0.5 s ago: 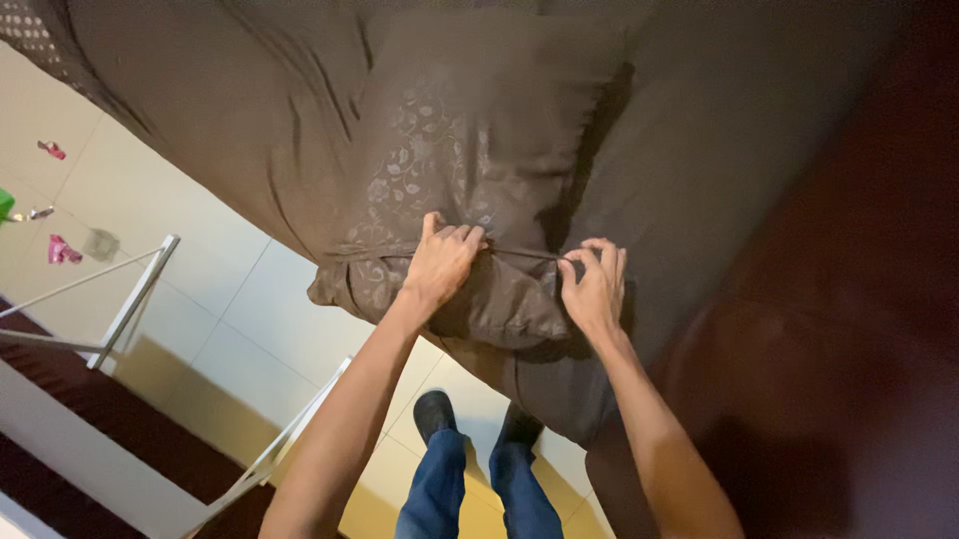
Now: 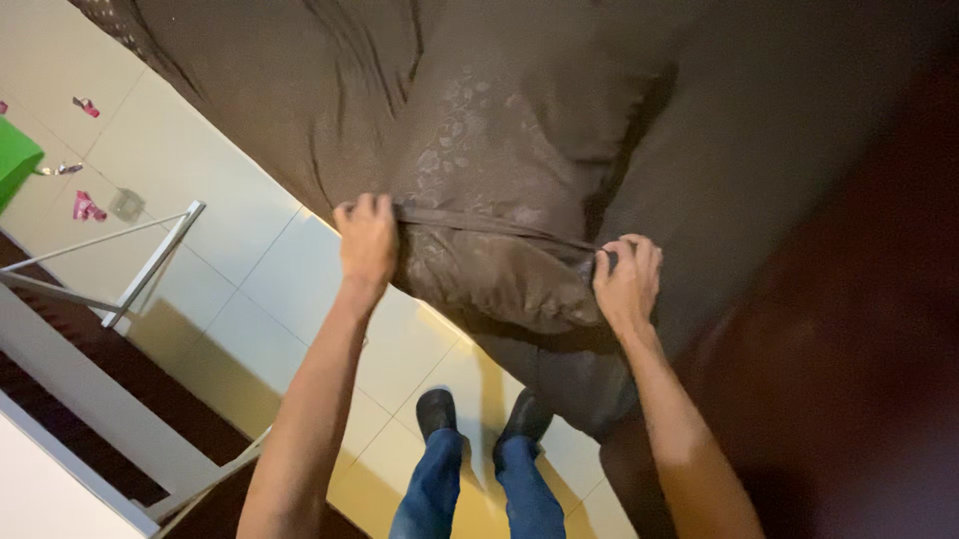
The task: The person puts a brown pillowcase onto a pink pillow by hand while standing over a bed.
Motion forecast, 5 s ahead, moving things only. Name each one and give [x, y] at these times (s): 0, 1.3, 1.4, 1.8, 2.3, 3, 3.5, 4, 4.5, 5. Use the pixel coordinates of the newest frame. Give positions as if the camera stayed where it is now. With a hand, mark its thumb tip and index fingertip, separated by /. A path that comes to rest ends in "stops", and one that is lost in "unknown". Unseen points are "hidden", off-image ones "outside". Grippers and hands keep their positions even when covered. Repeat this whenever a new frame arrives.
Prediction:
pillow in brown floral pillowcase: [517, 150] [492, 178] [496, 182] [503, 175] [513, 177] [511, 188] [522, 150] [575, 141] [607, 130] [626, 98]
left hand: [384, 220]/[385, 203] [374, 212]/[373, 211] [373, 217]/[369, 212] [378, 201]/[371, 195] [361, 247]/[401, 218] [378, 228]/[412, 213] [367, 182]/[406, 156] [446, 61]/[452, 27] [490, 52]/[479, 36] [526, 47]/[517, 1]
right hand: [600, 256]/[608, 251] [592, 261]/[593, 264] [597, 260]/[598, 263] [591, 257]/[604, 245] [612, 299]/[575, 263] [626, 262]/[587, 242] [602, 240]/[616, 228] [691, 193]/[726, 150] [710, 197]/[714, 175] [675, 186]/[722, 177]

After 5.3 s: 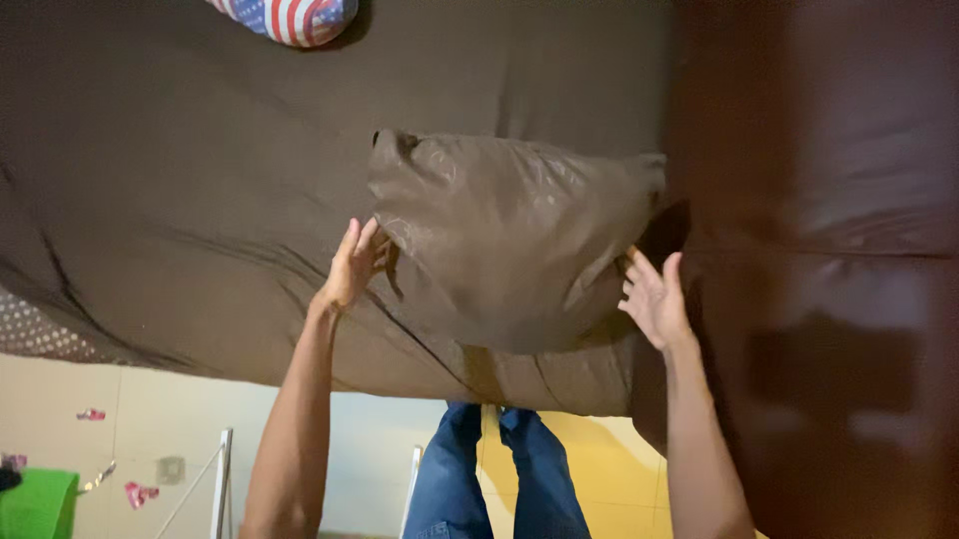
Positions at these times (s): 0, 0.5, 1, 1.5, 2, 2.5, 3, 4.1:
pillow in brown floral pillowcase: [512, 240] [511, 202] [547, 190] [543, 180] [550, 174] [550, 181] [550, 186] [565, 203]
left hand: [354, 224]/[384, 215] [427, 232]/[403, 178] [464, 189]/[456, 140] [472, 171]/[450, 138] [460, 170]/[442, 153] [479, 153]/[455, 134] [476, 170]/[449, 150] [526, 249]/[525, 209]
right hand: [681, 256]/[634, 251] [616, 240]/[624, 210] [629, 245]/[649, 208] [616, 215]/[634, 189] [647, 196]/[643, 191] [623, 200]/[639, 188] [624, 213]/[640, 194] [570, 248]/[605, 214]

